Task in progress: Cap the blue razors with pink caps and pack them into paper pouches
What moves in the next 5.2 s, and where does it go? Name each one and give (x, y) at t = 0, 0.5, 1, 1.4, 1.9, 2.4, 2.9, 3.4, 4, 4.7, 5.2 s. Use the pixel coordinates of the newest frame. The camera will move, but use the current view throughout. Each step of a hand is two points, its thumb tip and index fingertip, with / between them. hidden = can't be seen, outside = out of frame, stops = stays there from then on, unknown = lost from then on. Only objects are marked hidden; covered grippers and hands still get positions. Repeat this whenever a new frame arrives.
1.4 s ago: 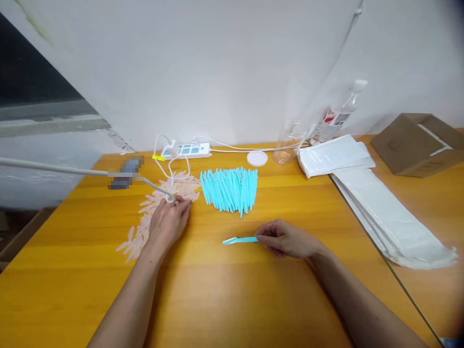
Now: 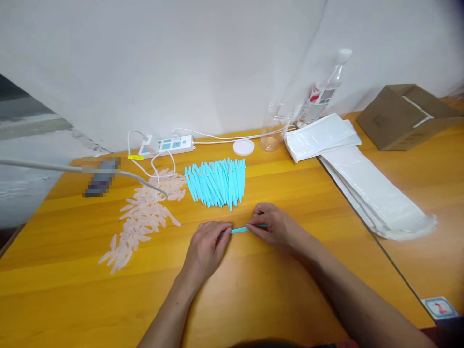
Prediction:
blue razor: hidden hidden hidden (247, 205) (248, 216) (241, 224) (238, 233) (243, 232) stops
blue razor: hidden hidden hidden hidden hidden hidden hidden hidden (245, 182) (246, 218) (243, 223)
translucent pink cap: (227, 232) (225, 242) stops
translucent pink cap: hidden hidden hidden (194, 223) (198, 221) (219, 223) (224, 235) stops
translucent pink cap: hidden hidden hidden hidden hidden hidden hidden hidden hidden (196, 220) (225, 227)
left hand: (230, 231)/(233, 228) (226, 238)/(228, 226) (172, 224)/(182, 216) (185, 225)/(187, 220) (199, 225)/(200, 220) (215, 225)/(212, 223) (228, 245)/(230, 243) (227, 245)/(229, 231) (159, 233)/(160, 224) (193, 225)/(197, 221) (224, 228)/(229, 227)
right hand: (249, 225)/(251, 233) (248, 205)/(250, 211) (234, 184)/(237, 188) (254, 205)/(257, 209) (254, 216)/(268, 226) (250, 220)/(252, 231) (246, 235)/(246, 239) (239, 193)/(244, 196) (250, 189)/(250, 189) (252, 219)/(247, 220) (249, 225)/(245, 225)

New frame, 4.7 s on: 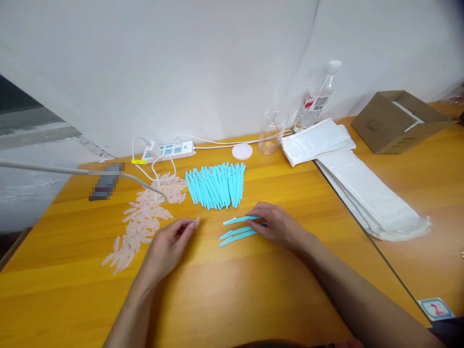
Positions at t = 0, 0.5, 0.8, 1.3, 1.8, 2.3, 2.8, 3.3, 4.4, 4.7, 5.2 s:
blue razor: (239, 237) (239, 237) (239, 237) (239, 237) (239, 237) (239, 237) (239, 237) (239, 237) (239, 237) (251, 236) (256, 260)
blue razor: (238, 231) (238, 231) (238, 231) (238, 231) (238, 231) (238, 231) (238, 231) (238, 231) (238, 231) (251, 232) (256, 255)
blue razor: (243, 219) (240, 224) (237, 224) (239, 225) (239, 225) (239, 225) (239, 225) (239, 225) (239, 225) (251, 228) (257, 249)
blue razor: hidden hidden hidden hidden hidden (248, 207) (240, 215) (238, 218) (237, 221) (250, 225) (257, 244)
translucent pink cap: (196, 222) (224, 228) (226, 227) (226, 255) stops
translucent pink cap: hidden hidden hidden hidden hidden hidden hidden (211, 225) (227, 224) (227, 229) (227, 238)
left hand: (193, 227)/(197, 223) (223, 230)/(227, 229) (224, 229)/(228, 226) (208, 225)/(212, 219) (166, 224)/(169, 215) (178, 218)/(179, 216) (201, 225)/(202, 223) (207, 227)/(208, 227) (228, 232)/(232, 220) (236, 247)/(246, 230) (238, 269)/(249, 248)
right hand: (250, 221)/(245, 222) (247, 227)/(243, 227) (245, 224)/(243, 224) (244, 209)/(247, 213) (235, 188)/(237, 191) (255, 211)/(250, 216) (252, 218)/(247, 221) (251, 221)/(243, 220) (248, 220)/(244, 221) (254, 211)/(250, 215) (236, 187)/(240, 193)

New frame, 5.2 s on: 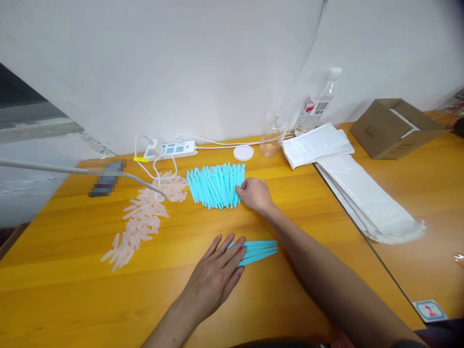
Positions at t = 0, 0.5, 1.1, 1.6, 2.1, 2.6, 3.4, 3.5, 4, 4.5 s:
blue razor: hidden (243, 199) (244, 217) (241, 214) (239, 214) (246, 236) stops
blue razor: hidden hidden hidden hidden hidden hidden (237, 183) (238, 189) (242, 218) (240, 218)
translucent pink cap: (227, 237) (227, 247) stops
translucent pink cap: hidden hidden (217, 217) (217, 218) (221, 220) (226, 241) stops
left hand: (238, 268)/(249, 247) (185, 198)/(185, 197) (212, 217)/(212, 217) (215, 219)/(215, 220) (217, 220)/(216, 220) (221, 232)/(224, 233) (181, 201)/(183, 199) (180, 202)/(182, 201) (203, 213)/(206, 212) (205, 219)/(208, 217)
right hand: (237, 187)/(241, 193) (252, 201)/(254, 206) (251, 217)/(250, 223) (249, 213)/(250, 222) (248, 213)/(249, 222) (250, 229)/(257, 235) (237, 189)/(240, 192) (244, 195)/(248, 198) (254, 217)/(257, 223) (252, 220)/(248, 218)

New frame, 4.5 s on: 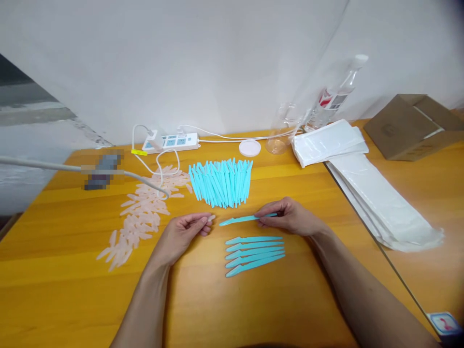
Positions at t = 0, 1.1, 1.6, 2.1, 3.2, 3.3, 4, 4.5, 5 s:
blue razor: (246, 218) (251, 234) stops
blue razor: hidden hidden hidden hidden (248, 212) (248, 212) (247, 220) (246, 228) (248, 230)
translucent pink cap: (212, 218) (230, 236) stops
translucent pink cap: hidden hidden hidden hidden (219, 214) (220, 215) (232, 223) (228, 229) (229, 230)
left hand: (208, 219)/(212, 216) (229, 231)/(235, 229) (186, 205)/(187, 199) (182, 197)/(191, 188) (216, 215)/(217, 213) (218, 216)/(219, 214) (230, 224)/(232, 223) (230, 235)/(234, 228) (200, 213)/(203, 208)
right hand: (260, 222)/(254, 218) (260, 223)/(260, 229) (237, 187)/(244, 193) (240, 187)/(241, 188) (259, 212)/(262, 222) (259, 211)/(263, 222) (256, 219)/(260, 229) (259, 230)/(254, 229) (252, 188)/(256, 191)

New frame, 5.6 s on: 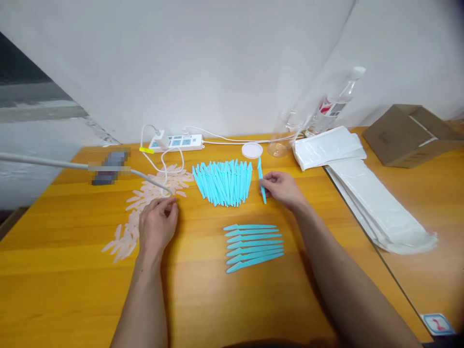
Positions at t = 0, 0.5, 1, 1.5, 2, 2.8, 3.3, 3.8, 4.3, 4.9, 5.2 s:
blue razor: (262, 181) (260, 204) (249, 214) (248, 215) (246, 217) (249, 224) stops
translucent pink cap: hidden (188, 200) (226, 218) (230, 218) (234, 218) (232, 223) stops
left hand: (174, 204)/(176, 200) (188, 200)/(187, 199) (226, 219)/(227, 221) (226, 220)/(227, 222) (232, 219)/(234, 222) (219, 219)/(225, 216) (168, 218)/(172, 210) (173, 217)/(173, 214) (176, 215)/(176, 212) (177, 214)/(177, 211) (175, 212)/(175, 209)
right hand: (258, 182)/(261, 184) (264, 209)/(256, 208) (258, 217)/(248, 216) (257, 219)/(247, 218) (253, 220)/(245, 221) (254, 220)/(247, 221) (244, 181)/(249, 186) (247, 183)/(249, 186) (245, 182)/(249, 185) (244, 182)/(248, 184) (247, 177)/(252, 179)

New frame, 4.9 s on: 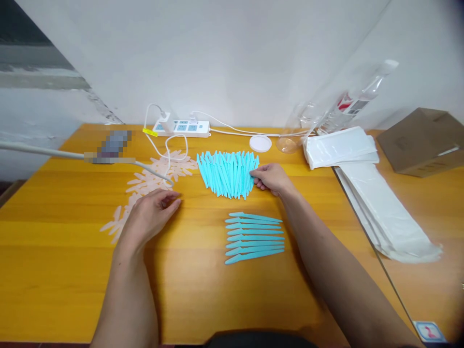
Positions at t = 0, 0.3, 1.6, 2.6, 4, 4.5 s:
blue razor: (254, 172) (256, 168) (260, 205) (251, 209) (255, 220) (255, 220)
blue razor: hidden hidden hidden hidden (256, 172) (261, 199)
translucent pink cap: hidden hidden (173, 192) (237, 208) (233, 218) (233, 218)
left hand: (179, 201)/(179, 198) (177, 199)/(177, 196) (173, 194)/(171, 193) (236, 209)/(239, 210) (162, 188)/(163, 183) (160, 209)/(162, 206)
right hand: (249, 175)/(254, 178) (254, 171)/(259, 173) (269, 209)/(270, 210) (257, 208)/(256, 213) (253, 172)/(255, 177) (275, 201)/(274, 203)

